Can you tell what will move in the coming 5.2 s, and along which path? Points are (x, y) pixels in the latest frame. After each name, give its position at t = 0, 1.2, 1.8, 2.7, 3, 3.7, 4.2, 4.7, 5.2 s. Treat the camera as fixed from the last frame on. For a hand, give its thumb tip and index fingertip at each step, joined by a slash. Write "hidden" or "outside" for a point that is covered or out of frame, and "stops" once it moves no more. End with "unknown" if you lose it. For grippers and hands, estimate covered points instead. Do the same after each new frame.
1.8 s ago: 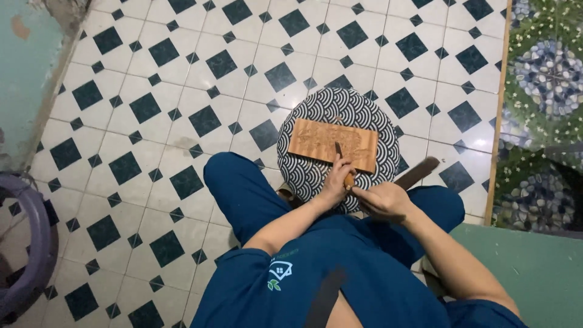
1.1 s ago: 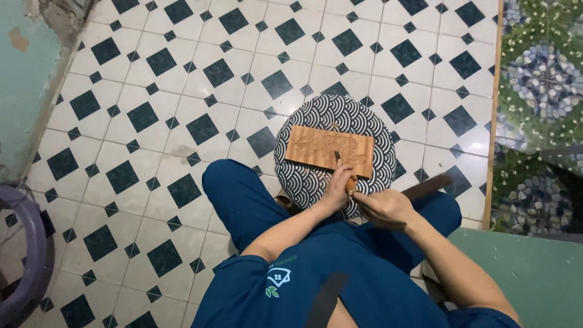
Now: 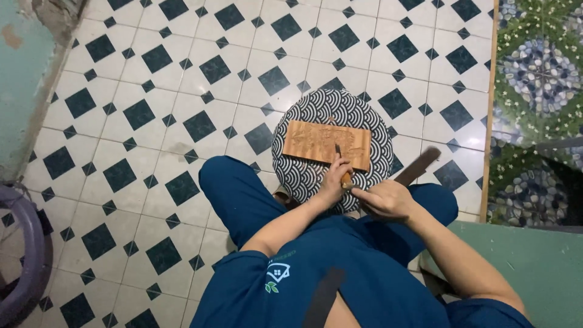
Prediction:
wood-handled carving chisel: (343, 167) (338, 167) (340, 167) (337, 165) (338, 162) (324, 127) (354, 194) (356, 189) (350, 158)
rusty metal pliers: (373, 209) (375, 210) (375, 206) (372, 206) (367, 197) (397, 200) (415, 223) (417, 218) (410, 205)
left hand: (359, 184)/(351, 171) (355, 182)/(348, 170) (356, 186)/(347, 173) (352, 183)/(345, 170) (350, 173)/(346, 164) (336, 130)/(340, 123) (349, 197)/(357, 193) (355, 196)/(363, 188) (362, 157)/(359, 159)
right hand: (364, 196)/(350, 189) (363, 196)/(350, 184) (362, 197)/(351, 183) (360, 196)/(349, 185) (353, 189)/(344, 177) (381, 191)/(384, 171) (391, 220)/(396, 208) (396, 221)/(395, 212) (385, 203)/(391, 185)

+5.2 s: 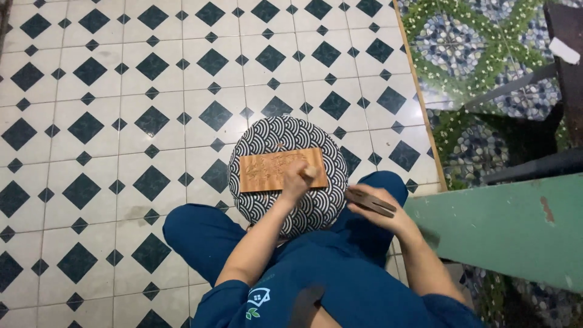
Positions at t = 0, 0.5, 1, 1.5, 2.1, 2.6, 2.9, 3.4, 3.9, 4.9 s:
wood-handled carving chisel: (303, 173) (294, 179) (294, 182) (290, 180) (294, 178) (305, 180) (301, 176) (285, 167) (286, 156) (299, 163)
rusty metal pliers: (369, 201) (318, 182) (322, 185) (319, 185) (323, 189) (343, 197) (333, 187) (335, 179) (307, 169) (323, 165)
left hand: (314, 169)/(312, 172) (313, 175)/(302, 179) (313, 184)/(296, 167) (302, 171)/(301, 176) (310, 174)/(304, 170) (318, 176)/(314, 175) (317, 172)/(312, 173) (294, 157)/(290, 160) (299, 156)/(294, 156) (309, 165)/(302, 165)
right hand: (347, 206)/(347, 187) (295, 187)/(294, 169) (295, 191)/(296, 177) (296, 187)/(294, 172) (294, 189)/(293, 172) (319, 200)/(313, 180) (314, 192)/(310, 175) (316, 182)/(311, 167) (290, 173)/(281, 158) (299, 168)/(296, 150)

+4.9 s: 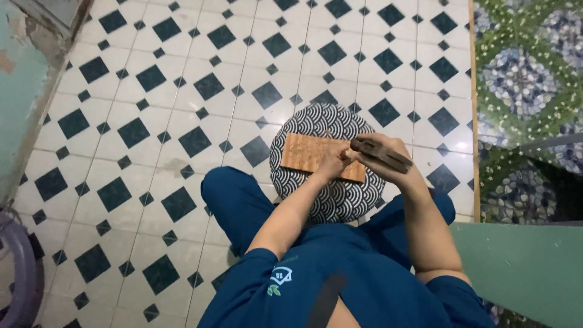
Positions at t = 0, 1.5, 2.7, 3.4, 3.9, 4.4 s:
wood-handled carving chisel: (345, 154) (347, 156) (345, 155) (335, 155) (326, 145) (327, 151)
rusty metal pliers: (380, 154) (377, 156) (374, 164) (367, 160) (366, 171) (352, 160)
left hand: (355, 158)/(348, 156) (361, 156)/(349, 161) (360, 159)/(354, 154) (355, 154)/(347, 152) (340, 142)/(334, 144) (343, 160)/(331, 152)
right hand: (355, 152)/(356, 134) (353, 155)/(353, 139) (350, 163)/(354, 148) (342, 155)/(344, 139) (345, 166)/(346, 150) (327, 161)/(329, 141)

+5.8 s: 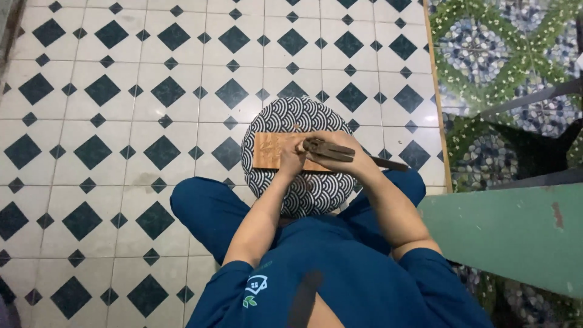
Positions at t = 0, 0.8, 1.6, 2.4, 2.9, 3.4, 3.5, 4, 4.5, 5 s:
wood-handled carving chisel: (299, 149) (286, 140) (298, 141) (304, 141) (296, 137) (301, 140) (299, 140) (296, 137) (300, 136) (299, 133)
rusty metal pliers: (328, 149) (337, 145) (328, 143) (327, 138) (324, 146) (325, 140) (325, 145) (327, 144) (333, 135) (324, 136)
left hand: (309, 146)/(310, 141) (303, 136)/(293, 136) (312, 145)/(308, 140) (324, 148)/(317, 138) (309, 133)/(306, 133) (320, 143)/(312, 138) (312, 137)/(308, 136) (315, 133)/(305, 135) (313, 133)/(304, 137) (320, 139)/(316, 135)
right hand: (309, 151)/(305, 136) (317, 147)/(313, 133) (301, 148)/(301, 130) (302, 145)/(301, 130) (307, 145)/(303, 137) (304, 145)/(302, 130) (304, 149)/(303, 135) (307, 150)/(307, 138) (306, 135)/(313, 118) (294, 138)/(302, 130)

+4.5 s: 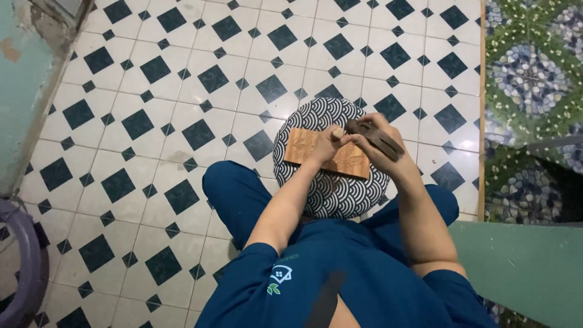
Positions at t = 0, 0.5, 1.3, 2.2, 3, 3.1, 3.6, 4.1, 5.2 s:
wood-handled carving chisel: (336, 136) (335, 133) (342, 149) hidden hidden hidden hidden (350, 142) (346, 157)
rusty metal pliers: (374, 138) (364, 138) (370, 149) (365, 155) (365, 154) (366, 151) (367, 142) (383, 136) (383, 164)
left hand: (351, 135)/(340, 138) (356, 143)/(352, 138) (359, 147)/(356, 137) (355, 147)/(358, 137) (356, 151)/(357, 144) (355, 150)/(357, 141) (354, 145)/(354, 142) (363, 145)/(361, 144) (363, 166)/(358, 160)
right hand: (348, 134)/(356, 119) (334, 135)/(343, 129) (344, 148)/(350, 139) (339, 150)/(347, 142) (340, 150)/(349, 142) (340, 146)/(350, 140) (338, 140)/(345, 125) (354, 133)/(358, 118) (358, 162)/(363, 154)

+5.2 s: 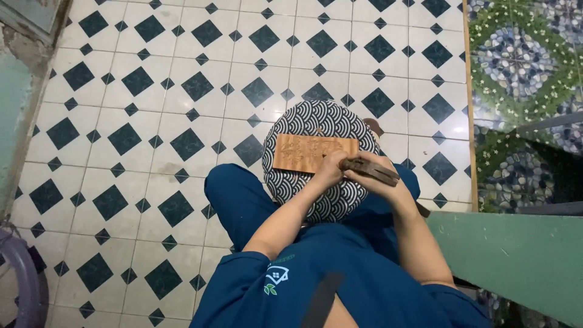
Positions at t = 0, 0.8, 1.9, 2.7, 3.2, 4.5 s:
wood-handled carving chisel: (335, 162) (337, 164) (344, 173) (338, 150) (329, 140) (324, 149)
rusty metal pliers: (369, 170) (365, 170) (380, 193) (390, 167) (359, 139) (351, 139)
left hand: (352, 169)/(347, 164) (353, 171)/(343, 164) (363, 182)/(353, 175) (349, 154)/(346, 144) (343, 147)/(337, 143) (405, 256)/(428, 230)
right hand: (344, 170)/(349, 162) (340, 167)/(345, 157) (357, 186)/(361, 176) (360, 165)/(363, 140) (325, 136)/(333, 122) (324, 141)/(330, 138)

